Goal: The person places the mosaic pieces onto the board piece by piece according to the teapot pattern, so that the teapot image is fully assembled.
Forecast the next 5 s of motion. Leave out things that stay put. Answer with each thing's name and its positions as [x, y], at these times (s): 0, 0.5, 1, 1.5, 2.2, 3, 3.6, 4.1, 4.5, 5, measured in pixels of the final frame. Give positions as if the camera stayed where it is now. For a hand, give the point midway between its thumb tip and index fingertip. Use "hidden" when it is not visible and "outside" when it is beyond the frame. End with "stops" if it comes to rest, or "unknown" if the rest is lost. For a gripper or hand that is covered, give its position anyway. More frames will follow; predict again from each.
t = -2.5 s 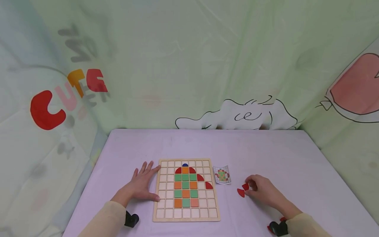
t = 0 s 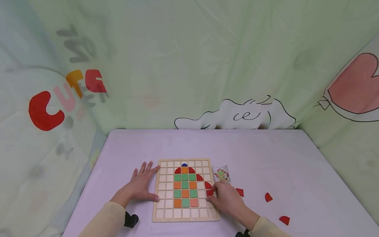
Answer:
red quarter-circle mosaic piece: [271, 228] [271, 228] [271, 228] [271, 228] [271, 228] [271, 228] [272, 228] [270, 223] stops
right hand: [217, 196] [218, 195] [219, 193] [225, 192] [269, 189] [289, 207] [280, 227] [277, 223] [277, 226] [275, 225]

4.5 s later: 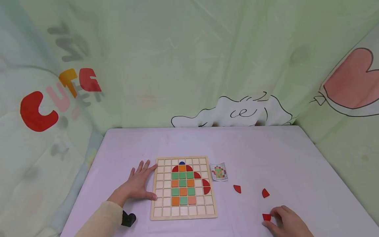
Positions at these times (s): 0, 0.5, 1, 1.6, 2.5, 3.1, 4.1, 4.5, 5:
red quarter-circle mosaic piece: [266, 217] [266, 216] [249, 206] [225, 199] [202, 200] stops
right hand: [274, 221] [272, 220] [257, 209] [233, 201] [210, 203] [208, 202] [230, 192] [244, 190] [243, 190]

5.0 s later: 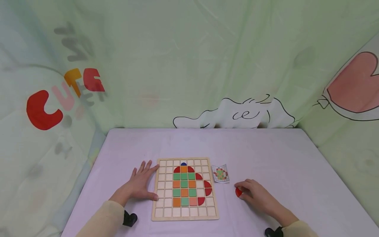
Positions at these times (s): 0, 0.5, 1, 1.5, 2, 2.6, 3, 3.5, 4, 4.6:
red quarter-circle mosaic piece: [238, 192] [238, 193] [229, 189] [204, 184] [179, 183] [165, 182] [163, 184] stops
right hand: [245, 193] [245, 194] [237, 189] [212, 184] [189, 183] [174, 182] [171, 183] [170, 184] [171, 184] [173, 179]

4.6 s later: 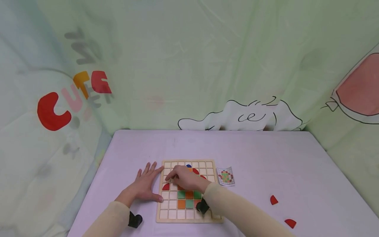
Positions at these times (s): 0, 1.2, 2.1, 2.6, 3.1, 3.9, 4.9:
red quarter-circle mosaic piece: [291, 223] hidden [291, 223] [285, 220] [284, 222] [259, 207] [203, 187]
right hand: [178, 181] [263, 180] [297, 222] [288, 220] [291, 222] [266, 208] [211, 187]

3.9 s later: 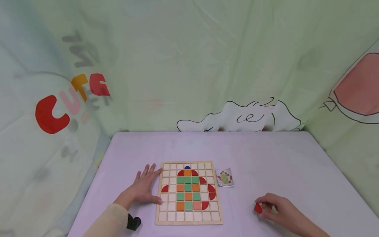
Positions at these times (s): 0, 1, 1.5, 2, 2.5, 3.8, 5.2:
red quarter-circle mosaic piece: [258, 208] [202, 188] [184, 187] [175, 188] stops
right hand: [265, 209] [210, 189] [192, 188] [183, 189] [180, 189] [182, 187] [273, 187]

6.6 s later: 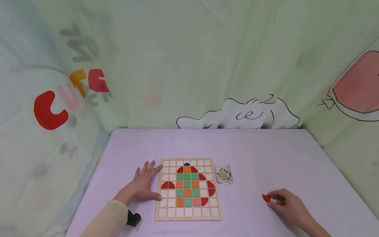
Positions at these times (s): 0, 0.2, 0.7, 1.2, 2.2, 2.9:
red quarter-circle mosaic piece: [266, 198] [265, 198] [234, 191] [198, 191] [173, 192] hidden
right hand: [277, 199] [274, 199] [243, 193] [208, 193] [181, 194] unknown

